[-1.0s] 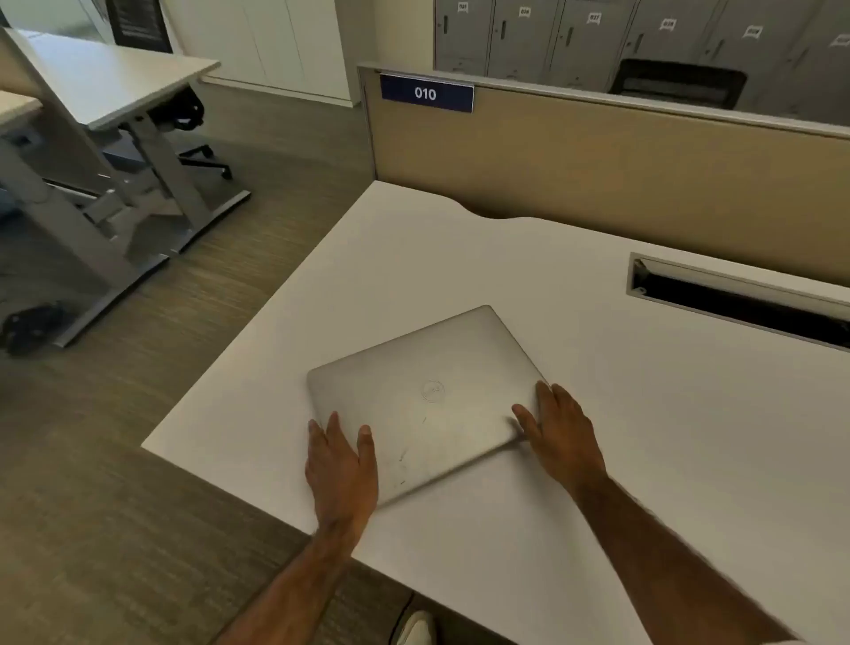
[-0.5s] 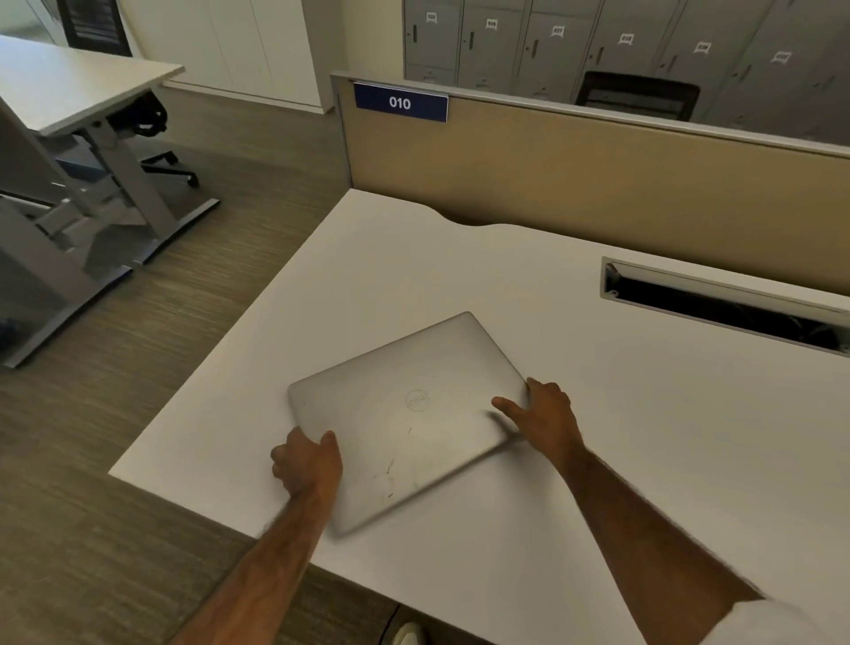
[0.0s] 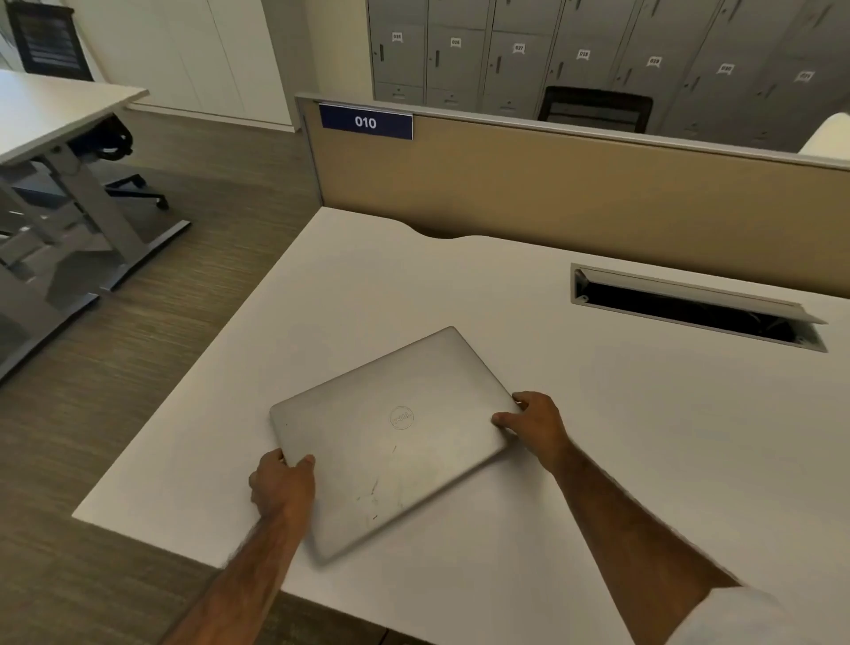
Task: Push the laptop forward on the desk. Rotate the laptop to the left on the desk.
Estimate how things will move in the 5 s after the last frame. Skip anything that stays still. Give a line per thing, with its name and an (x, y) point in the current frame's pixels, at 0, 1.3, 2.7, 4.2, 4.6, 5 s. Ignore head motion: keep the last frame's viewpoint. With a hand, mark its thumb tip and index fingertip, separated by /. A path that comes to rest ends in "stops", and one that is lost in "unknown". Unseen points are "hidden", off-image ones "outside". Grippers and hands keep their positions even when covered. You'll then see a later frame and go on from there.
silver Dell laptop: (401, 419) (587, 417) (608, 414) (646, 441) stops
left hand: (311, 458)/(296, 457) (497, 433)/(473, 426) (557, 383)/(535, 346) (569, 434)/(543, 411) (580, 457)/(551, 437) (585, 464)/(556, 448)
right hand: (492, 421)/(509, 404) (687, 439)/(689, 436) (675, 502)/(685, 503) (696, 486)/(696, 497) (703, 477)/(708, 482) (707, 465)/(715, 474)

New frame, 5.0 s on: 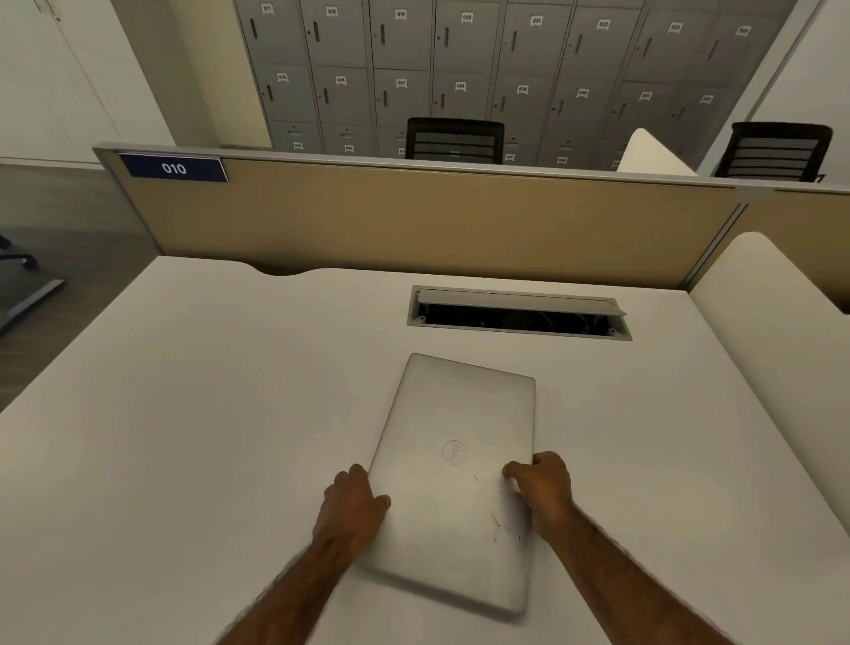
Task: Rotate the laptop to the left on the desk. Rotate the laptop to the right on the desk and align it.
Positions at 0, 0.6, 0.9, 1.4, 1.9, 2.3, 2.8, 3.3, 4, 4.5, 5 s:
silver Dell laptop: (454, 453) (456, 454) (462, 456) (466, 456) (465, 455) (466, 455) (457, 438) (468, 426) (475, 436) stops
left hand: (385, 495)/(365, 483) (387, 475)/(380, 464) (399, 492)/(384, 483) (404, 488)/(393, 492) (400, 408)/(384, 363) (403, 403)/(387, 366) (379, 412)/(355, 390) (373, 428)/(348, 428) (369, 450)/(357, 461) (384, 457)/(368, 441) (385, 464)/(368, 452)
right hand: (504, 472)/(518, 479) (501, 467)/(518, 476) (507, 459)/(523, 460) (515, 452)/(526, 445) (536, 608)/(565, 585) (526, 547)/(529, 570) (545, 492)/(547, 488) (563, 435)/(572, 446) (566, 431)/(571, 437) (561, 456)/(570, 461) (563, 453)/(576, 454)

